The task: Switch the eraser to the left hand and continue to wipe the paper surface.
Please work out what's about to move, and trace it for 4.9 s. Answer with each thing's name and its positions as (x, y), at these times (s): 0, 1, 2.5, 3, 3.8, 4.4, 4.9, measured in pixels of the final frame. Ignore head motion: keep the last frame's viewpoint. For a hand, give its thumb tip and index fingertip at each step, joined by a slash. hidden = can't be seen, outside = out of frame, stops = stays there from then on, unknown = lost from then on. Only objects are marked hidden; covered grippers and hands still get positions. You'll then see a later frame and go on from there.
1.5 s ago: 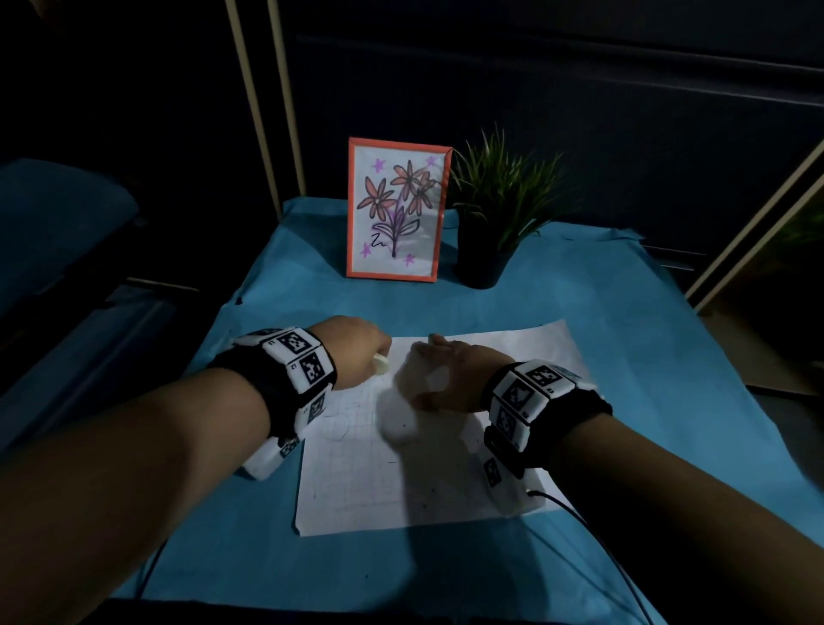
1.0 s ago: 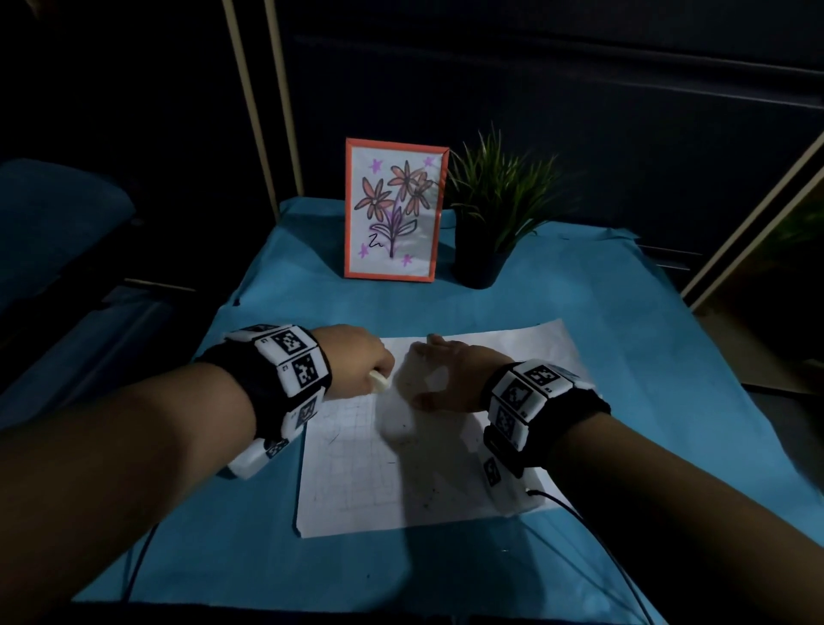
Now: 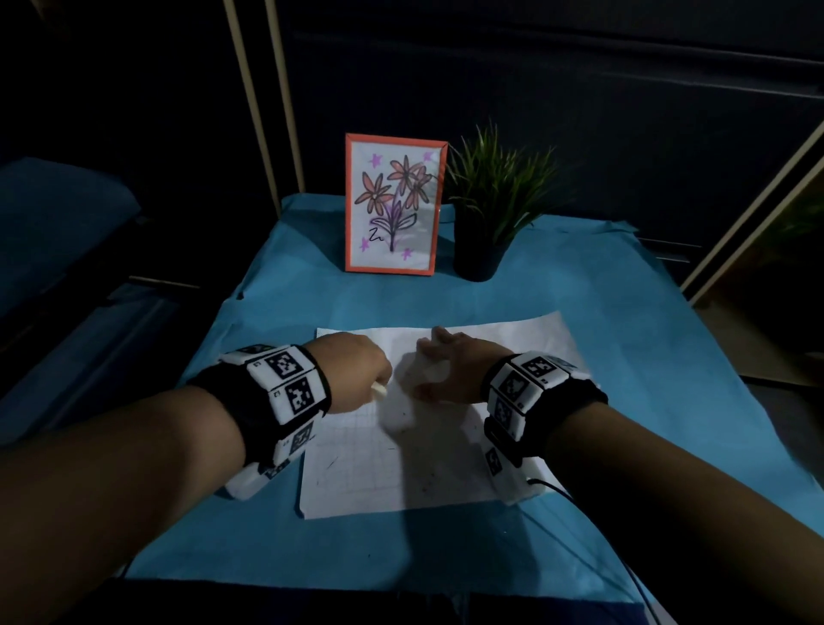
small white eraser: (380, 389) (377, 382) (378, 414) (381, 397) (382, 418) (385, 416) (384, 439)
left hand: (379, 384)/(379, 386) (383, 376)/(374, 379) (393, 410)/(382, 407) (387, 389)/(378, 395) (391, 413)/(383, 415) (390, 410)/(386, 412) (390, 435)/(385, 437)
right hand: (414, 389)/(418, 337) (416, 388)/(418, 335) (419, 393)/(419, 337) (429, 423)/(423, 360) (431, 436)/(423, 363) stops

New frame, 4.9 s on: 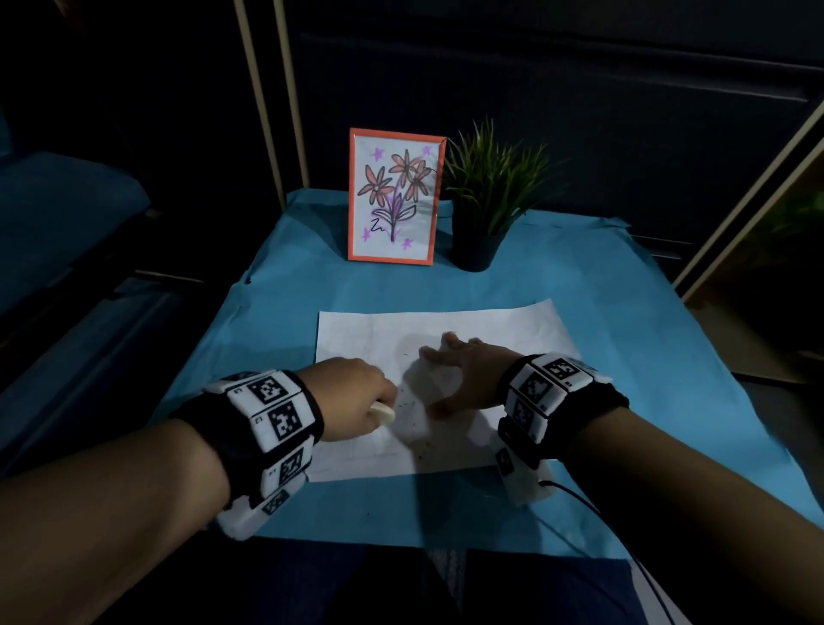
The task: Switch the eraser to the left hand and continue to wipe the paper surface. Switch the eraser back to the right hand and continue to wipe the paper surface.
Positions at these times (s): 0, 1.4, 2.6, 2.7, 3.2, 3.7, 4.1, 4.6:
small white eraser: (382, 412) (380, 402) (387, 432) (383, 413) (391, 403) (398, 425) (396, 430) (401, 440)
left hand: (388, 408)/(383, 410) (387, 396)/(383, 397) (396, 435)/(394, 433) (394, 418)/(392, 416) (387, 413)/(385, 375) (376, 460)/(367, 364) stops
right hand: (426, 410)/(420, 345) (426, 410)/(421, 344) (426, 412)/(421, 346) (425, 410)/(424, 348) (402, 407)/(397, 398) (401, 419)/(392, 414) (399, 422)/(397, 412) (407, 432)/(398, 430)

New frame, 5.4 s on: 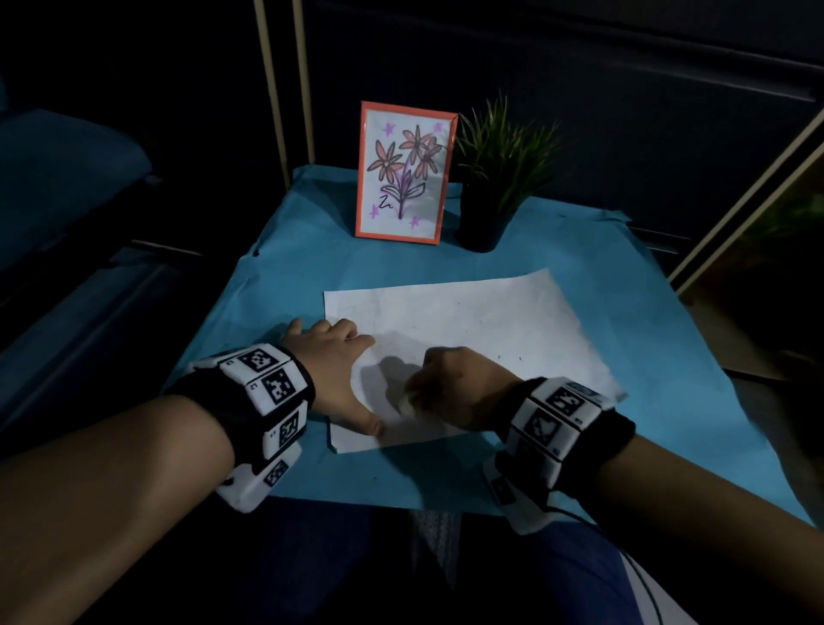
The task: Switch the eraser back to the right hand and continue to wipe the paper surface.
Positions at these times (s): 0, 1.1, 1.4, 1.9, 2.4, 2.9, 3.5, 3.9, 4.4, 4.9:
small white eraser: (408, 403) (397, 419) (396, 360) (390, 354) (392, 368) (396, 393) (395, 417) (394, 415) (404, 394) (427, 384)
right hand: (411, 397)/(404, 389) (395, 415)/(399, 412) (389, 354)/(392, 359) (388, 347)/(391, 356) (390, 358)/(386, 359) (392, 383)/(393, 385) (392, 414)/(394, 405) (394, 411)/(394, 408) (408, 384)/(401, 380) (430, 382)/(441, 391)

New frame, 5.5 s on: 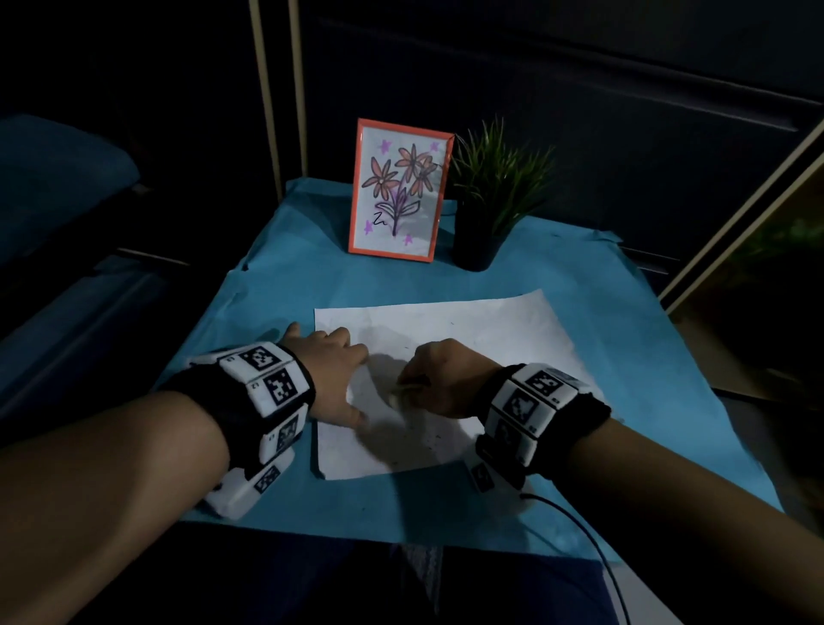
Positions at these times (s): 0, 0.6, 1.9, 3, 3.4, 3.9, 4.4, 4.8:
small white eraser: (403, 399) (395, 346) hidden hidden hidden hidden hidden (374, 324)
left hand: (377, 420)/(366, 354) (371, 422)/(358, 333) (371, 420)/(360, 329) (379, 396)/(366, 325) (377, 404)/(362, 328) (373, 403)/(353, 317) (373, 404)/(350, 320) (367, 406)/(349, 324)
right hand: (397, 393)/(401, 394) (389, 342)/(390, 342) (395, 315)/(404, 314) (398, 323)/(412, 328) (374, 317)/(385, 322) (374, 310)/(378, 308) (363, 321)/(369, 321) (367, 319)/(373, 315)

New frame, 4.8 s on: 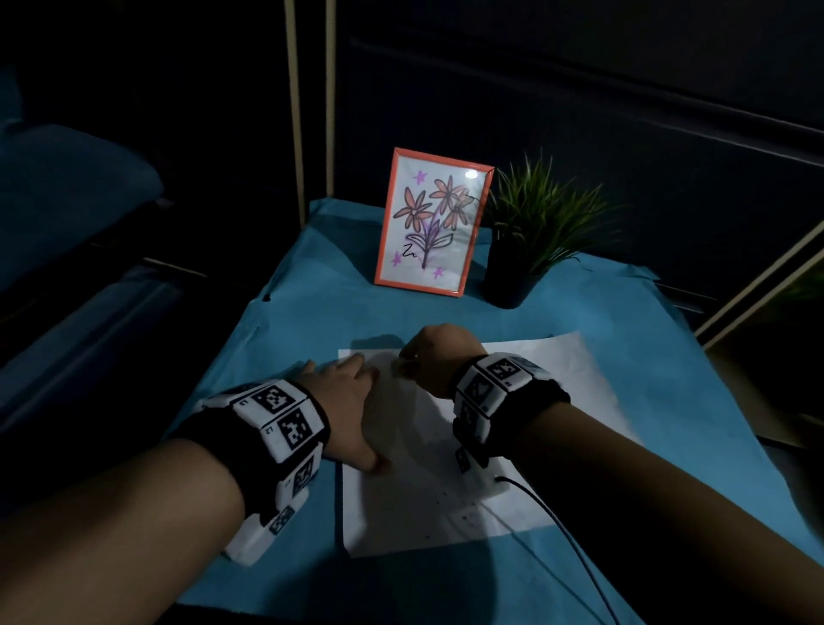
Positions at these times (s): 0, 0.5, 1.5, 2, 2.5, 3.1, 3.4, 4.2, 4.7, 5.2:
small white eraser: (402, 367) (402, 381) (401, 410) (399, 401) (405, 417) (417, 457) (410, 409) (408, 440) (424, 480) (428, 485)
left hand: (394, 464)/(375, 365) (394, 468)/(376, 362) (392, 470)/(376, 367) (393, 467)/(375, 365) (390, 468)/(377, 365) (380, 471)/(364, 363) (382, 477)/(365, 363) stops
right hand: (396, 363)/(400, 356) (393, 388)/(394, 382) (398, 401)/(396, 389) (397, 395)/(393, 383) (401, 410)/(397, 395) (420, 454)/(413, 437) (404, 408)/(405, 392) (409, 437)/(401, 420) (425, 486)/(415, 466) (429, 479)/(417, 462)

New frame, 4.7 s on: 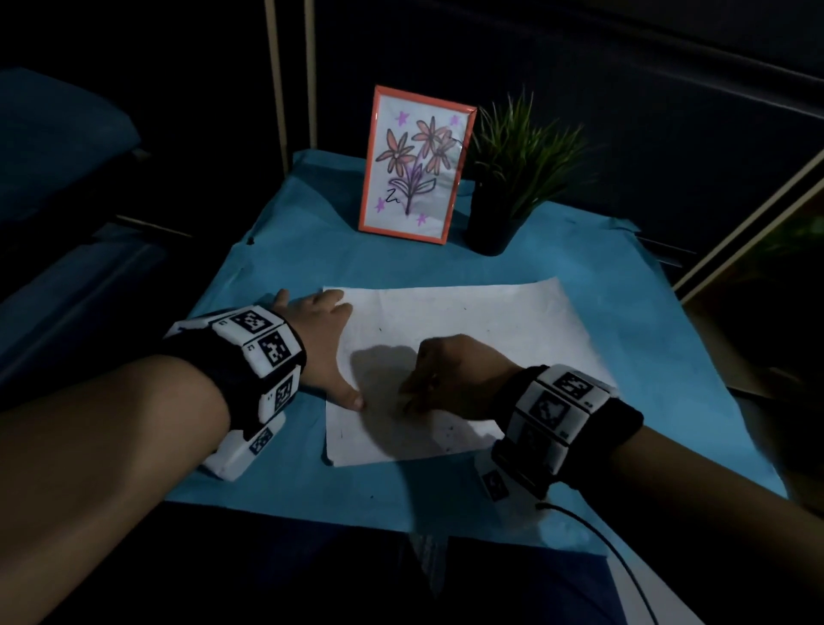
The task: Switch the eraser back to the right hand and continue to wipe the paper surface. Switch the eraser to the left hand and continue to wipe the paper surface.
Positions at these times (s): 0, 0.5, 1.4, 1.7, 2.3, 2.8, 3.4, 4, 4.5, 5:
small white eraser: (404, 405) (409, 410) (370, 312) (376, 324) (375, 343) (377, 339) (371, 368) (380, 349) (375, 354) (375, 365)
left hand: (364, 404)/(346, 303) (367, 405)/(349, 305) (380, 319)/(367, 314) (385, 326)/(377, 325) (385, 344)/(379, 342) (390, 337)/(380, 336) (385, 368)/(375, 368) (389, 344)/(384, 340) (381, 356)/(377, 356) (384, 367)/(381, 363)
right hand: (405, 409)/(397, 393) (409, 403)/(399, 390) (403, 371)/(406, 314) (405, 380)/(405, 309) (405, 379)/(407, 309) (404, 378)/(405, 308) (404, 380)/(407, 309) (408, 389)/(402, 323) stops

